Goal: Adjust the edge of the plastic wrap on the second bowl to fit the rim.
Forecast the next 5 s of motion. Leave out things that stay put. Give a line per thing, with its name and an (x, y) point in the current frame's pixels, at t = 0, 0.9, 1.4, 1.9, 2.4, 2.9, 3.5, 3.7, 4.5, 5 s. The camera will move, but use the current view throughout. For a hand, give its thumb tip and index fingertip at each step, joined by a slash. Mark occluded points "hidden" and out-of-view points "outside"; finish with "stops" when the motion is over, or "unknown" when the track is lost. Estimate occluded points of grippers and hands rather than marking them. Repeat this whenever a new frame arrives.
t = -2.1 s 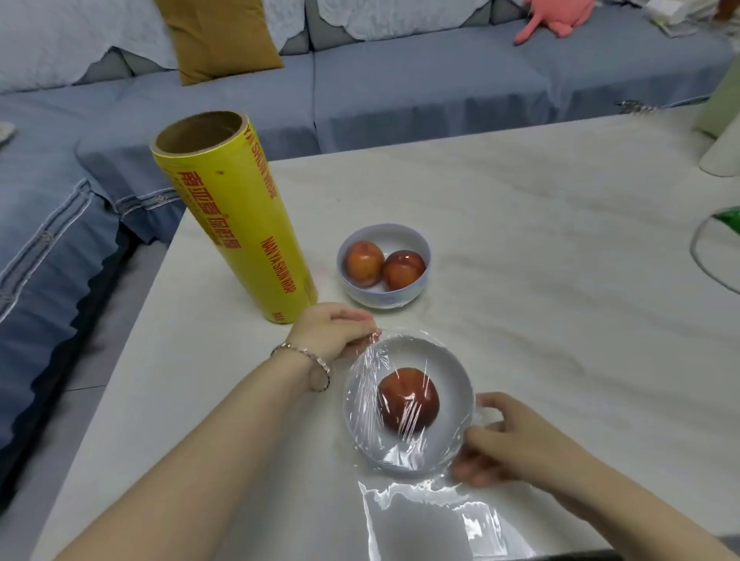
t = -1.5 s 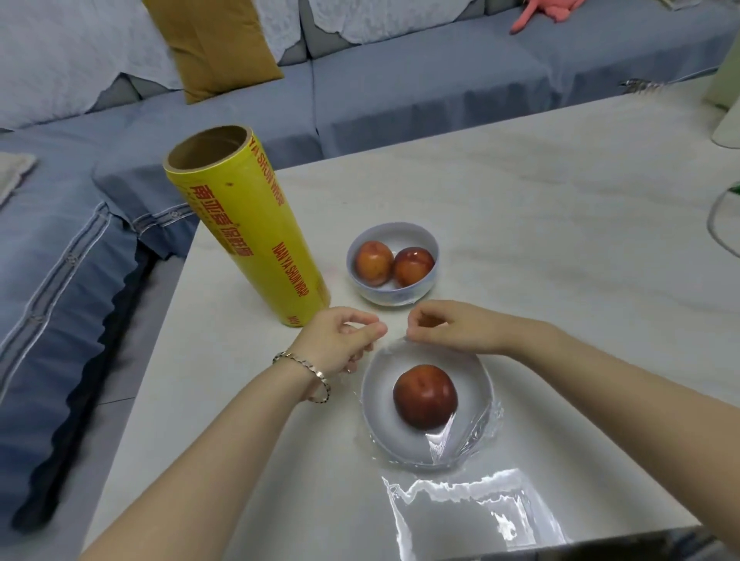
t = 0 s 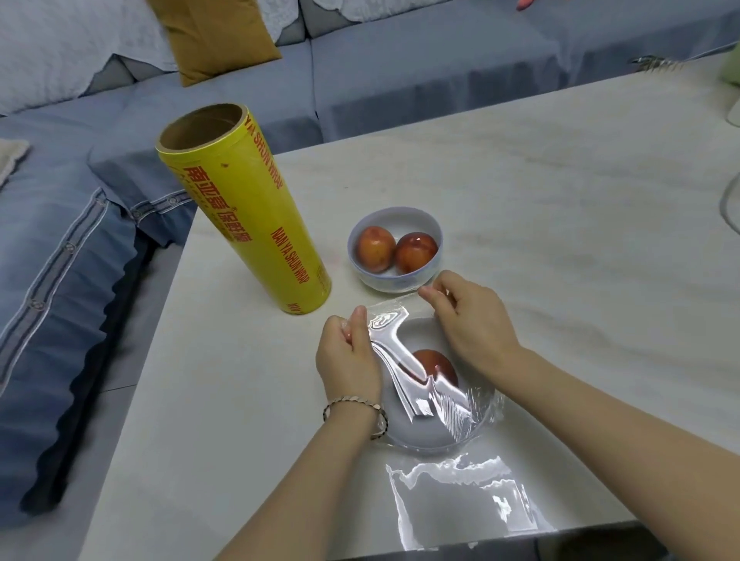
pale blue bowl with one nectarine: (430, 391) (430, 391) (434, 381) (439, 378) (426, 349) (433, 352) (434, 348) (425, 344) stops
clear plastic wrap sheet: (421, 372) (426, 385) (446, 379) (446, 379) (430, 352) (440, 356) (440, 352) (432, 349) (430, 344) (431, 339)
left hand: (353, 302)/(353, 340) (356, 342)/(341, 341) (463, 446)/(410, 306) (461, 448)/(415, 307) (488, 361)/(391, 317) (462, 420)/(422, 287) (461, 408)/(417, 286) (466, 391)/(399, 282) (468, 391)/(396, 287) (466, 393)/(397, 288)
right hand: (424, 280)/(439, 299) (433, 288)/(451, 331) (458, 302)/(471, 318) (477, 297)/(484, 311) (472, 317)/(471, 352) (493, 305)/(498, 319) (495, 316)/(494, 332) (510, 315)/(496, 336) (469, 271)/(471, 286) (476, 267)/(475, 279)

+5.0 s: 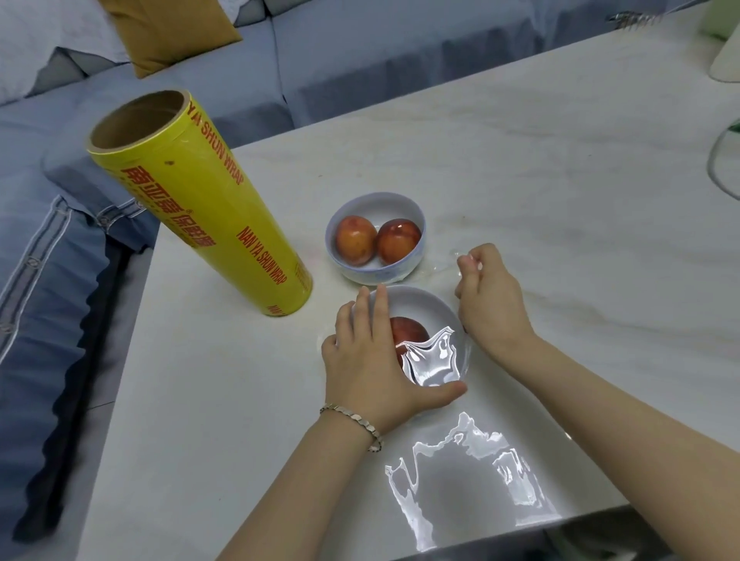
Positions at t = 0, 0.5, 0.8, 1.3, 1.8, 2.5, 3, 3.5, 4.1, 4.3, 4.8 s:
pale blue bowl with one nectarine: (412, 340) (416, 337) (414, 341) (395, 356) (400, 354) (398, 353) (396, 350) (391, 358) (394, 362) (395, 361) (396, 374)
clear plastic wrap sheet: (422, 333) (424, 336) (418, 342) (400, 359) (405, 358) (405, 356) (405, 352) (400, 358) (404, 367) (405, 366) (407, 374)
left hand: (462, 388)/(382, 281) (460, 389)/(383, 278) (468, 383)/(377, 282) (418, 372)/(338, 290) (433, 418)/(380, 281) (439, 407)/(367, 285) (440, 403)/(364, 285) (447, 383)/(351, 300) (424, 431)/(373, 290) (431, 425)/(368, 291) (425, 376)/(348, 302)
right hand: (463, 252)/(463, 265) (476, 275)/(474, 288) (449, 281)/(458, 304) (437, 322)/(443, 345) (443, 333)/(448, 351) (417, 302)/(448, 323) (450, 300)/(481, 324) (444, 310)/(443, 353) (467, 322)/(476, 352) (478, 315)/(488, 341) (469, 301)/(455, 343)

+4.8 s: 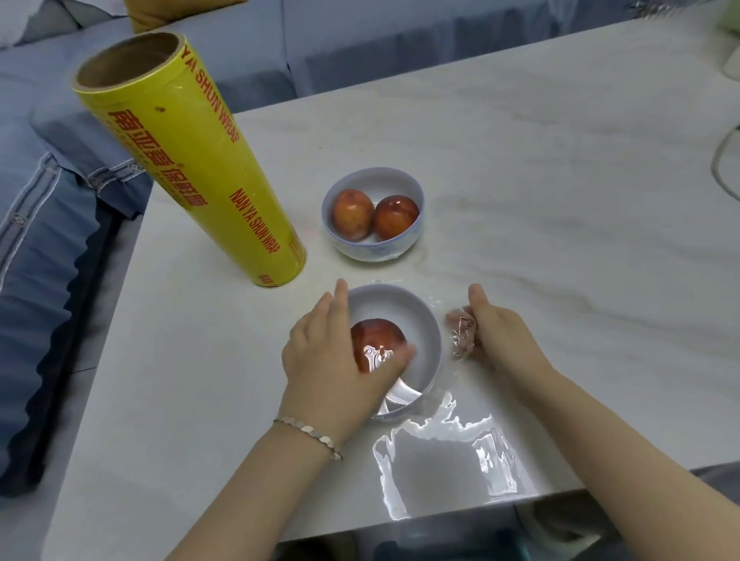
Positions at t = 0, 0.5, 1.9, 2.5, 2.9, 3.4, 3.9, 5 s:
pale blue bowl with one nectarine: (384, 348) (388, 348) (378, 390) (377, 391) (369, 397) (369, 391) (368, 391) (396, 389)
clear plastic wrap sheet: (395, 349) (403, 356) (384, 385) (385, 373) (375, 392) (369, 391) (370, 391) (396, 387)
left hand: (413, 351)/(341, 274) (420, 418)/(364, 270) (381, 350)/(379, 319) (386, 364)/(372, 323) (385, 389)/(358, 329) (373, 382)/(353, 329) (369, 379)/(348, 326) (381, 312)/(386, 322)
right hand: (463, 281)/(445, 323) (468, 330)/(468, 357) (407, 378)/(410, 305) (395, 277)/(410, 283) (357, 322)/(373, 331) (391, 366)/(371, 334) (405, 354)/(372, 314) (421, 328)/(401, 316)

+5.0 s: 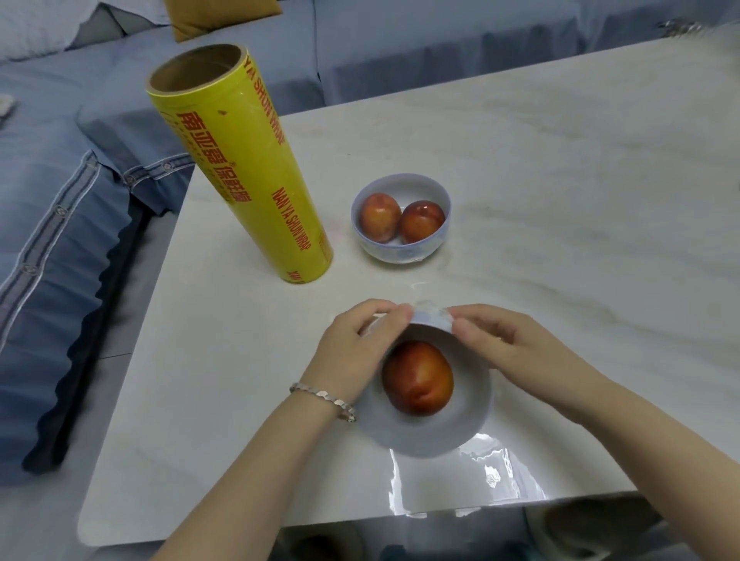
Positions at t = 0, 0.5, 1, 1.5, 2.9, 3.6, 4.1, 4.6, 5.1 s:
pale blue bowl with one nectarine: (422, 382) (431, 392) (431, 391) (436, 389) (428, 391) (424, 380) (423, 391) (427, 393) (429, 392)
clear plastic wrap sheet: (422, 379) (436, 381) (435, 383) (440, 384) (428, 391) (424, 380) (427, 388) (431, 389) (433, 387)
left hand: (410, 308)/(413, 318) (428, 339)/(420, 324) (429, 344)/(429, 318) (437, 346)/(439, 314) (423, 359)/(412, 314) (387, 308)/(403, 312) (393, 315)/(406, 321) (407, 322)/(412, 327) (403, 328)/(410, 323)
right hand: (450, 324)/(428, 314) (441, 278)/(449, 290) (455, 309)/(474, 323) (434, 297)/(439, 301) (428, 369)/(406, 335) (468, 337)/(447, 351) (433, 320)/(441, 334) (422, 315)/(454, 331) (413, 296)/(433, 317)

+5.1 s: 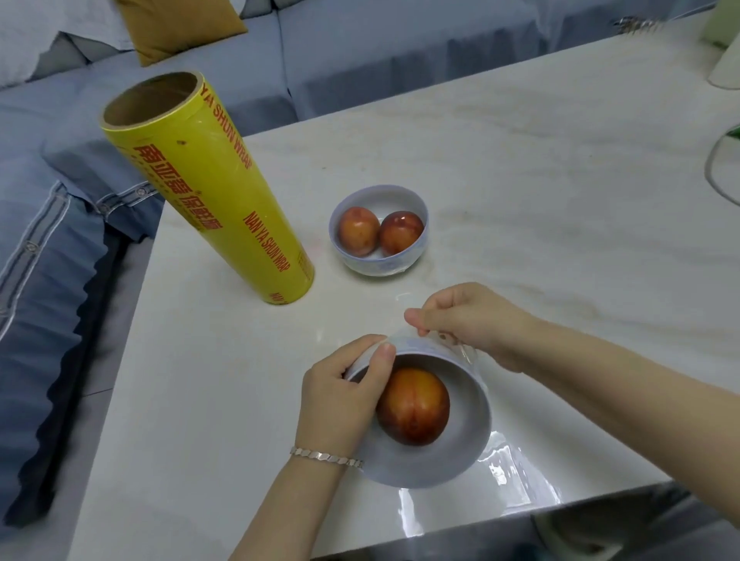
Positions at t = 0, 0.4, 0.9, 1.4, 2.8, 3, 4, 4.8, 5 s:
pale blue bowl with one nectarine: (420, 411) (418, 413) (421, 416) (421, 414) (420, 407) (418, 406) (417, 404) (420, 389) (417, 391)
clear plastic wrap sheet: (423, 405) (420, 410) (421, 416) (421, 413) (423, 398) (422, 400) (418, 402) (421, 386) (418, 389)
left hand: (387, 348)/(395, 340) (385, 354)/(392, 344) (397, 353)/(392, 336) (401, 354)/(392, 335) (393, 317)/(385, 346) (379, 325)/(394, 346) (373, 314)/(391, 327) (345, 333)/(366, 357) (364, 307)/(393, 325)
right hand: (396, 312)/(418, 332) (396, 320)/(412, 336) (416, 338)/(381, 342) (432, 292)/(379, 334) (408, 296)/(422, 323) (406, 300)/(422, 324) (459, 291)/(404, 308) (459, 336)/(431, 321) (445, 340)/(423, 322)

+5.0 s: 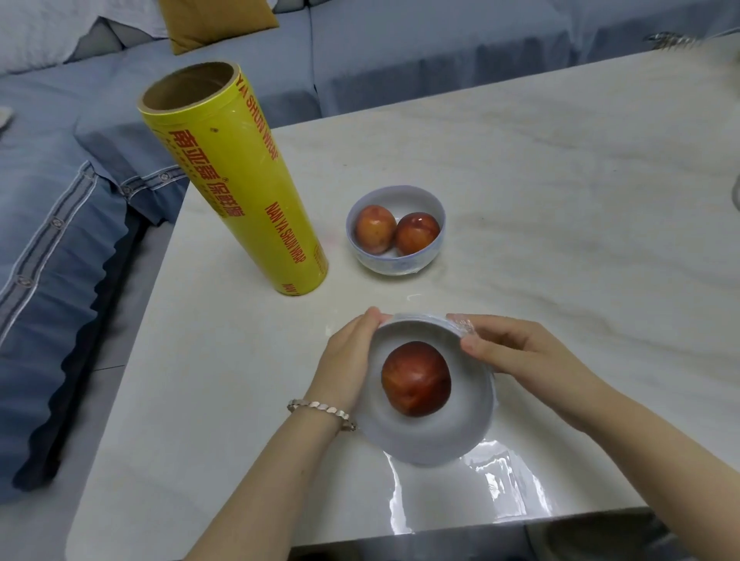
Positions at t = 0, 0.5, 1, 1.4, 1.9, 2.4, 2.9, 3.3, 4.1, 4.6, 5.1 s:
pale blue bowl with one nectarine: (423, 389) (435, 396) (440, 399) (442, 396) (443, 399) (443, 405) (440, 401) (419, 388) (444, 402) (450, 405) (449, 407)
clear plastic wrap sheet: (424, 386) (437, 391) (444, 392) (445, 392) (445, 395) (443, 405) (440, 401) (419, 386) (447, 397) (452, 399) (450, 404)
left hand: (377, 302)/(404, 322) (389, 309)/(418, 332) (402, 313)/(434, 331) (404, 314)/(425, 323) (407, 323)/(427, 331) (417, 329)/(425, 340) (405, 322)/(418, 349) (343, 315)/(377, 315) (393, 319)/(422, 332) (408, 330)/(431, 329) (407, 334)/(430, 335)
right hand: (455, 341)/(435, 321) (448, 332)/(466, 345) (438, 303)/(459, 325) (422, 308)/(445, 325) (426, 304)/(444, 323) (428, 328)/(401, 337) (431, 292)/(394, 327) (449, 325)/(434, 353) (449, 313)/(463, 339) (427, 309)/(453, 328) (442, 331)/(453, 338)

